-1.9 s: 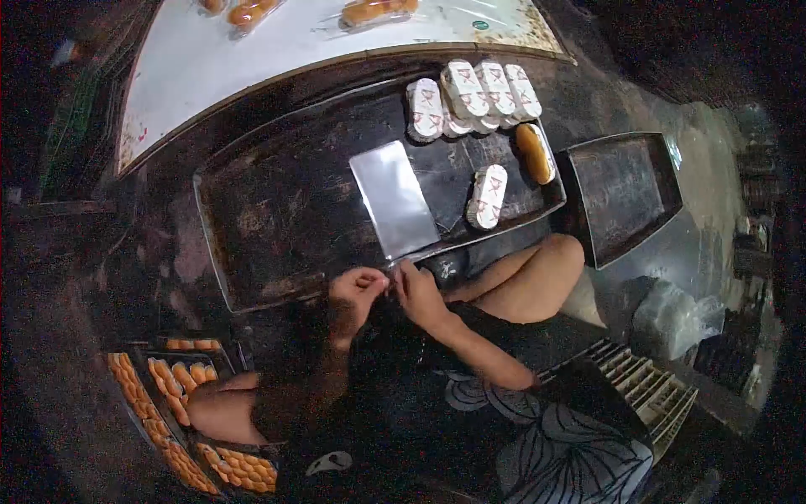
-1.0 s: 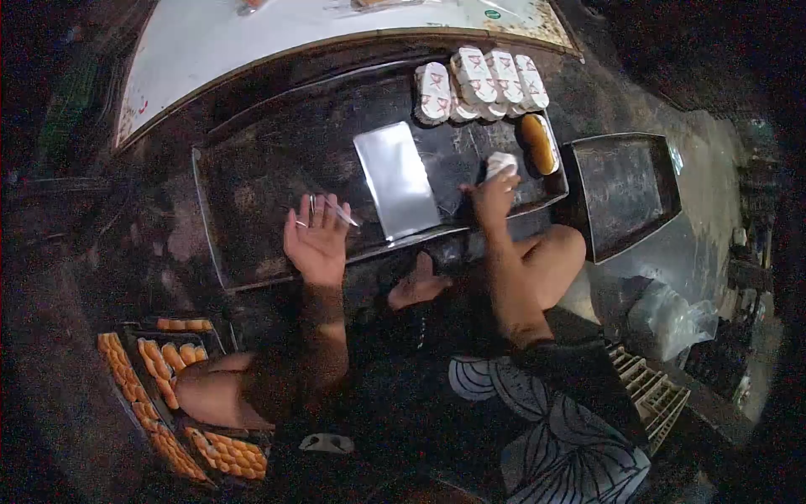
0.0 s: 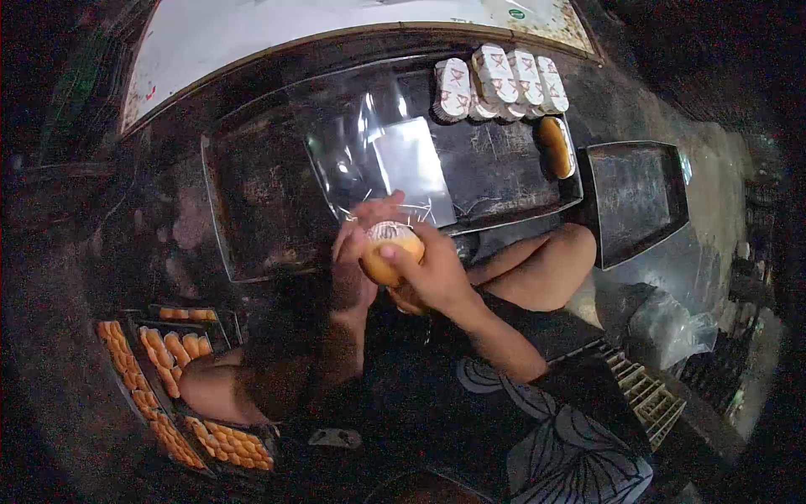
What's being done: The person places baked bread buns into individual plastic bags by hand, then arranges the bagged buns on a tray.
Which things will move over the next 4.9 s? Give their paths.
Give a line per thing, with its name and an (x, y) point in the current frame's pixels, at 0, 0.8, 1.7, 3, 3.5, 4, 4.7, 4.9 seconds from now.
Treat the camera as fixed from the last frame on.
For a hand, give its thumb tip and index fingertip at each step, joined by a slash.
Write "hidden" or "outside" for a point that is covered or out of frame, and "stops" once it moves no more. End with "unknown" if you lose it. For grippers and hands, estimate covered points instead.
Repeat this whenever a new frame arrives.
bun in white paper liner: (392, 253) (378, 266) (372, 247) hidden hidden hidden hidden hidden
bun in white paper liner: (453, 88) (453, 88) (453, 88) (453, 88) (443, 232) (377, 278) (353, 200) outside
clear plastic bag: (359, 151) (317, 203) (348, 206) hidden hidden hidden hidden hidden
clear plastic bag: hidden hidden hidden (327, 196) (294, 196) (295, 203) (362, 207) outside
left hand: (343, 227)/(375, 206) (307, 225)/(323, 194) (370, 269)/(369, 234) (306, 200)/(309, 185) (269, 220)/(280, 195) (336, 249)/(300, 202) (395, 249)/(381, 229) (408, 247)/(398, 229)
right hand: (389, 248)/(394, 219) (390, 272)/(411, 211) (385, 264)/(425, 207) (365, 158)/(369, 149) (453, 236)/(433, 203) (371, 269)/(385, 232) (385, 188)/(387, 170) (354, 123)/(377, 68)

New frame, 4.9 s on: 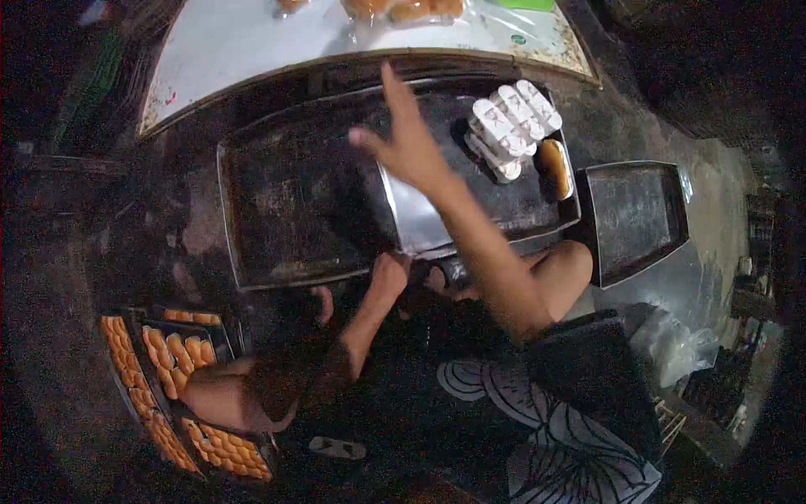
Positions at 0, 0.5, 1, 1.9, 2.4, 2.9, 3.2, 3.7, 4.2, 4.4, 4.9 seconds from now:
bun in white paper liner: (499, 129) (499, 129) (499, 126) (387, 274) (387, 267) (386, 288) (380, 261) (353, 269) (382, 200) outside hidden
clear plastic bag: hidden (417, 249) (346, 217) (305, 200) (320, 186) (288, 205) (285, 196) (295, 196) (382, 204) outside hidden
left hand: (410, 261)/(402, 244) (409, 253)/(408, 244) (314, 217)/(324, 199) (344, 234)/(301, 192) (366, 255)/(365, 204) (277, 220)/(301, 200) (280, 230)/(300, 194) (308, 259)/(331, 210) (415, 265)/(409, 245) (414, 261)/(410, 250) (408, 253)/(403, 250)
right hand: (365, 140)/(387, 91) (421, 250)/(421, 252) (450, 161)/(468, 136) (383, 257)/(410, 217) (382, 247)/(407, 205) (387, 268)/(386, 268) (370, 270)/(392, 234) (369, 264)/(397, 207) (394, 170)/(396, 165) (362, 180)/(379, 119) (418, 260)/(421, 252)

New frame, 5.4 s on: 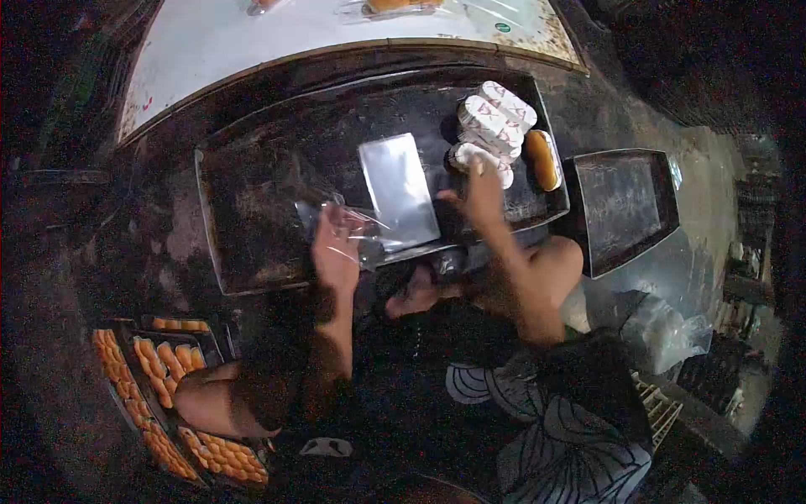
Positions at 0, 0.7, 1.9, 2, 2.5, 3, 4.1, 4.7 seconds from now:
bun in white paper liner: (482, 164) (371, 267) hidden hidden hidden hidden hidden hidden
bun in white paper liner: (492, 122) (492, 122) (492, 122) (492, 122) (494, 120) (470, 216) (371, 184) hidden
bun in white paper liner: hidden hidden hidden hidden hidden (442, 217) (479, 223) (479, 223)
clear plastic bag: (334, 224) (305, 216) hidden hidden hidden hidden hidden hidden
clear plastic bag: hidden hidden (386, 259) (394, 256) (321, 212) (304, 205) (375, 194) hidden
left hand: (318, 219)/(330, 206) (333, 244)/(289, 206) (387, 266)/(388, 259) (391, 257)/(391, 246) (292, 225)/(303, 208) (279, 219)/(302, 195) (394, 248)/(387, 231) (388, 271)/(383, 264)
right hand: (446, 189)/(474, 154) (360, 269)/(371, 220) (393, 263)/(399, 253) (401, 270)/(393, 268) (453, 133)/(487, 94) (480, 207)/(461, 200) (388, 162)/(388, 161) (398, 267)/(401, 259)

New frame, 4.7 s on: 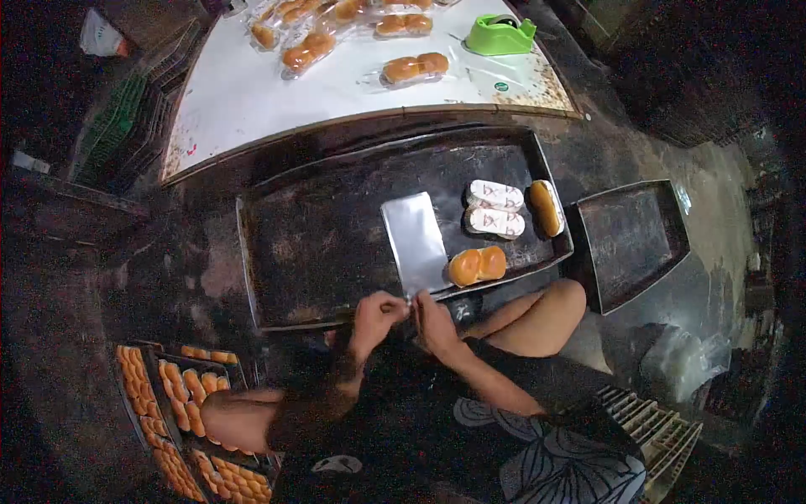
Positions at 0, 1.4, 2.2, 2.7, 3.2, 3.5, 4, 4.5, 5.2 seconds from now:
bun in white paper liner: (477, 266) (363, 304) (359, 122) (362, 52) stops
bun in white paper liner: (495, 195) (495, 195) (495, 195) (495, 195) (464, 251) (406, 291) (358, 298) (385, 104) hidden
clear plastic bag: (409, 302) (340, 289) (349, 134) (360, 53) stops
clear plastic bag: hidden hidden (400, 297) (391, 237) (337, 259) (337, 255) (348, 283) (367, 122) hidden
left hand: (405, 309)/(402, 303) (342, 298)/(356, 276) (391, 312)/(389, 308) (390, 271)/(396, 260) (320, 267)/(340, 255) (307, 271)/(327, 251) (327, 291)/(354, 268) (427, 296)/(411, 267) (412, 296)/(413, 296)
right hand: (415, 307)/(418, 300) (381, 326)/(395, 287) (407, 337)/(414, 329) (433, 269)/(407, 263) (472, 253)/(455, 240) (424, 291)/(409, 279) (388, 336)/(393, 289) (354, 106)/(366, 93) (423, 305)/(432, 304)

